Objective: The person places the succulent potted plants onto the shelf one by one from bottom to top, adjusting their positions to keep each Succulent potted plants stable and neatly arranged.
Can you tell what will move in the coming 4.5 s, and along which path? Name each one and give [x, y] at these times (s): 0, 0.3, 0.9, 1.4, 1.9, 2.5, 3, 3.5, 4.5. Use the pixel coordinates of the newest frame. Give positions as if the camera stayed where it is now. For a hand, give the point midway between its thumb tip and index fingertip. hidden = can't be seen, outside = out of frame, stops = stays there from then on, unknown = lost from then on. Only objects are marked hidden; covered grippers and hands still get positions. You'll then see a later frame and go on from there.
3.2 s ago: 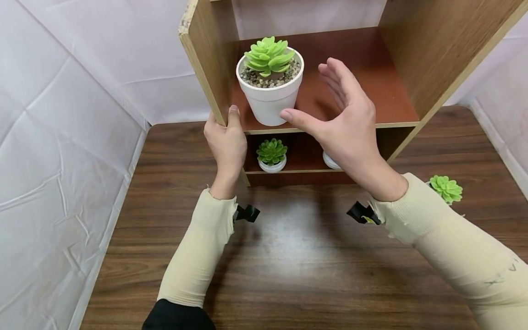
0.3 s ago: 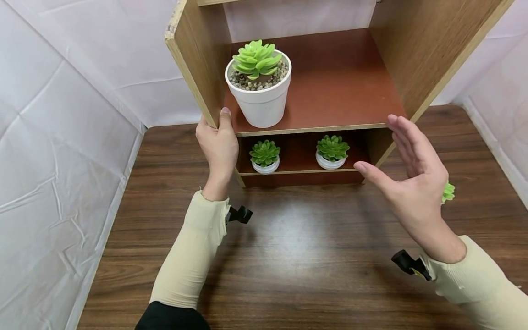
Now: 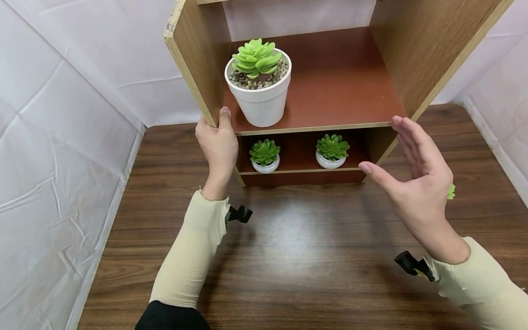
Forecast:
light green succulent in small ribbed white pot: [451, 192] [451, 192] [451, 192] [451, 192] [451, 192] [451, 192] [451, 192] [451, 192] [422, 184]
right hand: [379, 141] [384, 142] [403, 149] [426, 150] [444, 159] [444, 168] [442, 174] [434, 180] [424, 185]

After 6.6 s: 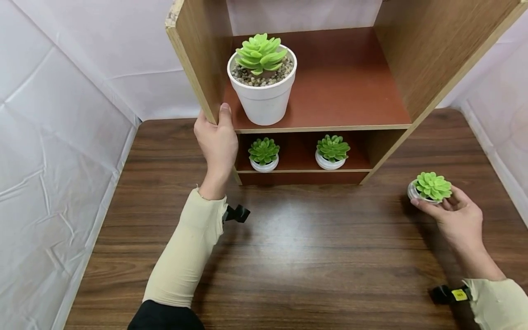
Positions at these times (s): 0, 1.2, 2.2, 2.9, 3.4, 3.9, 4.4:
light green succulent in small ribbed white pot: [429, 189] [422, 180] [414, 170] [406, 161] [406, 153] [400, 142] [391, 124]
right hand: [422, 189] [412, 185] [405, 176] [398, 168] [396, 162] [390, 151] [382, 132]

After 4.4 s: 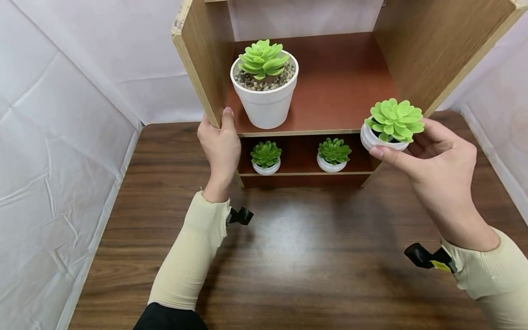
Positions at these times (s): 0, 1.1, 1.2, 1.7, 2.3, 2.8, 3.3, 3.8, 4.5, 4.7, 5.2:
light green succulent in small ribbed white pot: [392, 127] [375, 103] [374, 102] [368, 97] [364, 97] stops
right hand: [383, 135] [366, 113] [365, 113] [359, 106] [356, 108] [355, 108] [355, 107] [361, 108] [374, 120] [378, 124] [370, 143]

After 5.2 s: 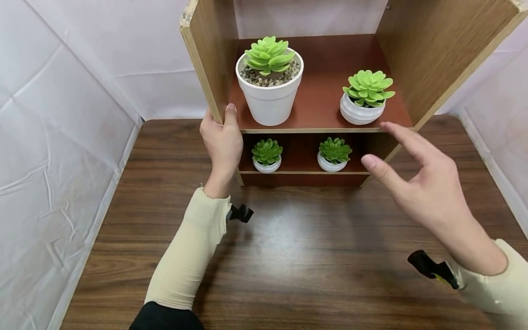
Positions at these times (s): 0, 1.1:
right hand: [372, 142] [360, 172]

